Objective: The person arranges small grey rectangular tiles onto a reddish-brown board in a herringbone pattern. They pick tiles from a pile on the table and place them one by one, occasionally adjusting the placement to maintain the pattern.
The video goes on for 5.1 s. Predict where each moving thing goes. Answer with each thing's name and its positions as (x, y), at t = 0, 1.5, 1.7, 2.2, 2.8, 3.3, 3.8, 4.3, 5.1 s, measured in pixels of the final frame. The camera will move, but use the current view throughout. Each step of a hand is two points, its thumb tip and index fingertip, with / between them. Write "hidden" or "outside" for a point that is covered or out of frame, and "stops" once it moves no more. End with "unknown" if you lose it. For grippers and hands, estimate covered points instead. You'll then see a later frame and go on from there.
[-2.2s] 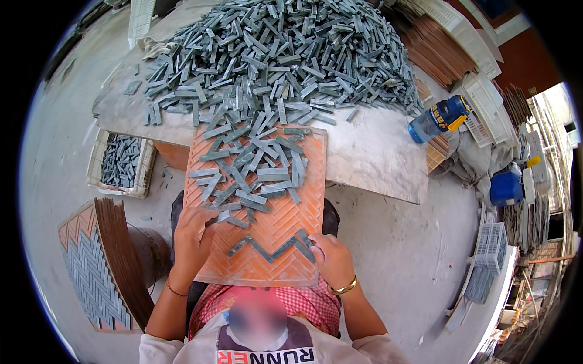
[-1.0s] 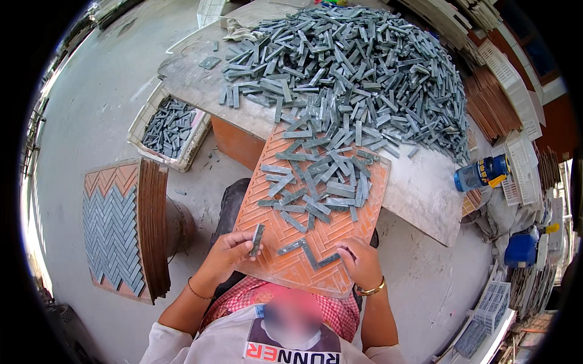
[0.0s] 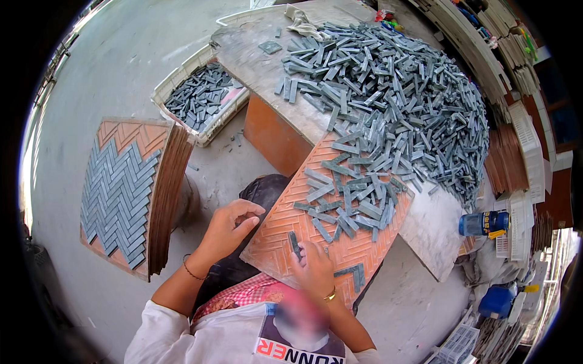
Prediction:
grey rectangular tile: (322, 230) (305, 241) (279, 243) (275, 230) (281, 228) stops
grey rectangular tile: (328, 207) (328, 207) (328, 207) (328, 207) (328, 207) (328, 207) (327, 207) (310, 224) (297, 233)
grey rectangular tile: (304, 207) (304, 207) (304, 207) (304, 207) (304, 207) (304, 207) (304, 207) (304, 207) (276, 217)
left hand: (257, 223)/(261, 214) (255, 240)/(253, 236) (248, 242)/(247, 240) (254, 242)/(253, 239) (268, 237)/(268, 229) (267, 238)/(269, 228) (267, 239)/(269, 229) (283, 220)/(288, 210) (260, 219)/(264, 211)
right hand: (293, 256)/(300, 243) (309, 243)/(302, 243) (291, 247)/(292, 236) (291, 234)/(289, 226) (296, 235)/(295, 222) (287, 228)/(286, 222) (330, 215)/(330, 202) (313, 236)/(317, 225) (296, 243)/(304, 234)

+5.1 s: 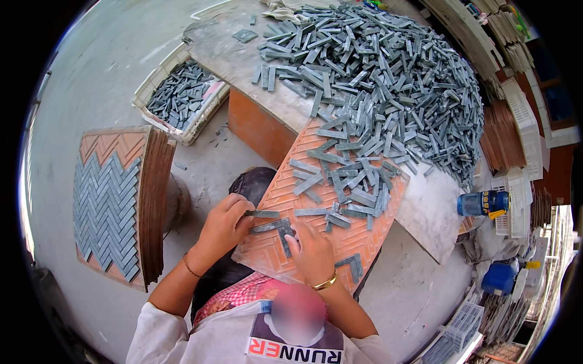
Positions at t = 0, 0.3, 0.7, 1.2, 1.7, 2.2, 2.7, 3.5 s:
grey rectangular tile: (264, 214) (267, 218) (270, 219) stops
grey rectangular tile: (311, 212) (311, 212) (311, 212) (307, 211) (295, 219) (297, 219) (292, 218) hidden
left hand: (249, 217)/(251, 209) (253, 225)/(253, 217) (257, 225)/(257, 217) (254, 226)/(264, 216) (255, 226)/(262, 214) (261, 226)/(266, 214) (255, 225)/(262, 214) (282, 251)/(289, 217)
right hand: (289, 238)/(296, 227) (288, 235)/(294, 224) (289, 234)/(296, 228) (311, 221)/(315, 210) (296, 231)/(304, 222) (299, 232)/(304, 220) (297, 229)/(301, 219) (301, 246)/(306, 239)

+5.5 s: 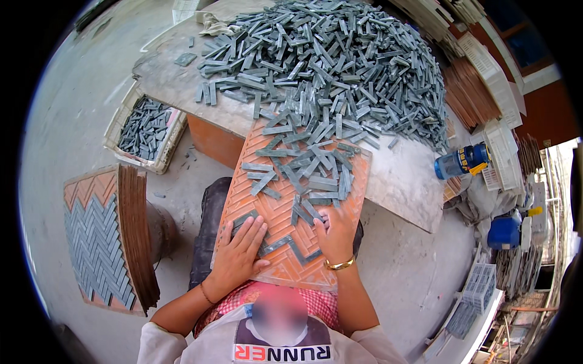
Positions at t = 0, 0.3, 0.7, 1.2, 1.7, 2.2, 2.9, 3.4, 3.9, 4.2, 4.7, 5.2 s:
grey rectangular tile: (312, 210) (307, 229) (301, 238) (298, 244) hidden hidden hidden hidden hidden hidden hidden hidden
grey rectangular tile: (304, 216) (304, 216) (304, 216) (304, 216) (305, 229) (299, 235) hidden hidden hidden hidden hidden hidden
grey rectangular tile: (295, 210) (295, 210) (295, 210) (295, 210) (295, 210) (295, 210) (295, 205) (305, 226) stops
grey rectangular tile: hidden hidden (317, 201) (317, 201) (317, 201) (317, 201) (317, 201) (317, 201) (317, 201) (313, 202) (312, 205) (339, 233)
left hand: (271, 264)/(261, 226) (265, 272)/(259, 237) (264, 270)/(264, 238) (270, 272)/(277, 243) (284, 263)/(291, 238) (281, 262)/(289, 237) (292, 269)/(300, 244) (293, 271)/(303, 244) (301, 271)/(302, 237) (303, 266)/(299, 230) (298, 275)/(306, 244) (306, 257)/(309, 246)
right hand: (316, 221)/(322, 215) (317, 237)/(319, 230) (309, 247)/(310, 240) (309, 239)/(309, 227) (310, 241)/(311, 231) (301, 245)/(306, 234) (287, 214)/(298, 209) (306, 235)/(311, 223) (310, 224)/(311, 214) (316, 210)/(319, 199) (318, 208)/(320, 201) (336, 241)/(341, 231)

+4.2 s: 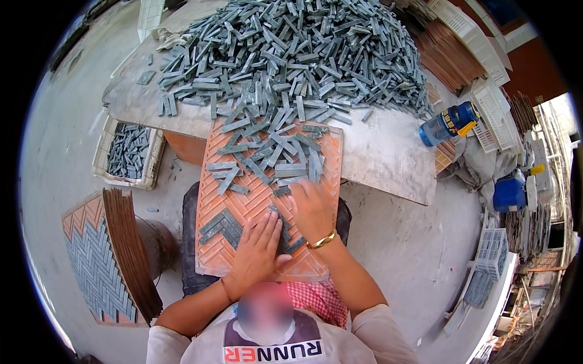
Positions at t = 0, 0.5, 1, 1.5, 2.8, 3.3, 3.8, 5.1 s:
grey rectangular tile: (284, 191) (285, 194) (319, 219) (303, 229) (301, 230) hidden hidden hidden
grey rectangular tile: (310, 191) (310, 191) (310, 191) (310, 191) (314, 195) (324, 226) (321, 229) hidden
left hand: (289, 259)/(278, 222) (286, 268)/(288, 235) (290, 249)/(291, 237) (283, 244)/(286, 213) (286, 251)/(295, 239) (303, 244)/(306, 224) (300, 239)/(308, 223) (311, 267)/(316, 234)
right hand: (292, 198)/(292, 187) (294, 196)/(294, 189) (318, 227)/(323, 217) (314, 230)/(311, 224) (312, 205)/(317, 192) (329, 236)/(331, 225) (332, 236)/(330, 230) (310, 199)/(314, 189)

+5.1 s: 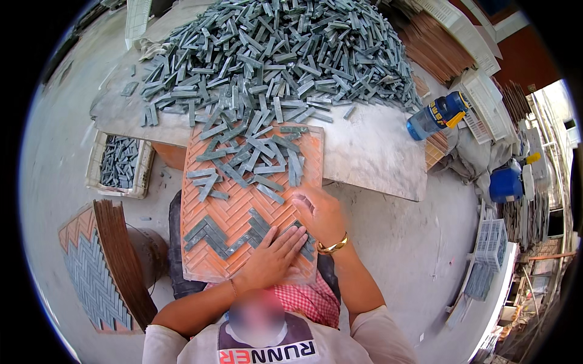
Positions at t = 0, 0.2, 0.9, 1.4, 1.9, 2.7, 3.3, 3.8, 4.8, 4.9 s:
grey rectangular tile: (270, 193) (270, 193) (286, 225) (288, 225) hidden hidden hidden hidden hidden hidden
grey rectangular tile: (269, 183) (269, 183) (269, 183) (269, 183) (282, 210) (289, 214) (287, 215) (285, 216) hidden hidden
grey rectangular tile: hidden hidden (300, 175) (300, 175) (300, 175) (300, 175) (300, 175) (300, 175) (305, 218) (305, 218)
left hand: (299, 270)/(303, 237) (299, 270)/(302, 238) (270, 269)/(276, 238) (281, 267)/(280, 234) (280, 271)/(278, 236) (287, 269)/(280, 231) (276, 269)/(273, 235) (282, 271)/(279, 236) (289, 262)/(286, 223) unknown
right hand: (294, 202)/(297, 191) (278, 200)/(284, 187) (295, 218)/(292, 213) (287, 213)/(287, 205) (292, 210)/(290, 203) (292, 217)/(297, 206) (293, 212)/(297, 203) (296, 214)/(302, 209) (315, 229)/(314, 221) (316, 229)/(315, 222)

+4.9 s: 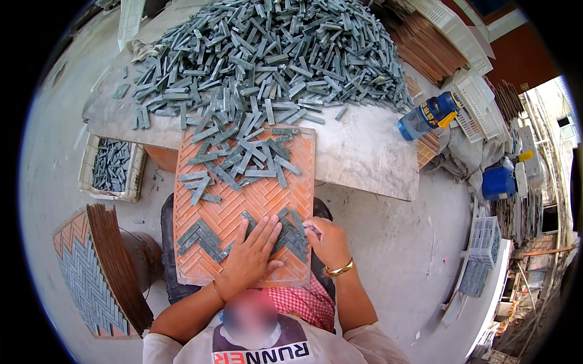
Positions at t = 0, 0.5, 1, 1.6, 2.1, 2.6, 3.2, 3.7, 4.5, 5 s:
grey rectangular tile: (288, 165) (288, 165) (293, 170) (298, 213) hidden hidden hidden hidden hidden hidden
grey rectangular tile: (281, 176) (281, 176) (281, 176) (281, 176) (280, 172) (297, 204) hidden hidden hidden hidden
grey rectangular tile: (279, 149) (279, 149) (279, 149) (279, 149) (279, 149) (279, 149) (282, 150) (299, 186) (301, 201) (294, 192)
right hand: (308, 231)/(307, 223) (304, 229)/(303, 225) (301, 183)/(302, 172) (305, 221)/(305, 214) (278, 183)/(288, 171) (308, 211)/(307, 202) (285, 157)/(287, 146) (305, 199)/(306, 188) (309, 219)/(311, 211) (297, 173)/(297, 163)

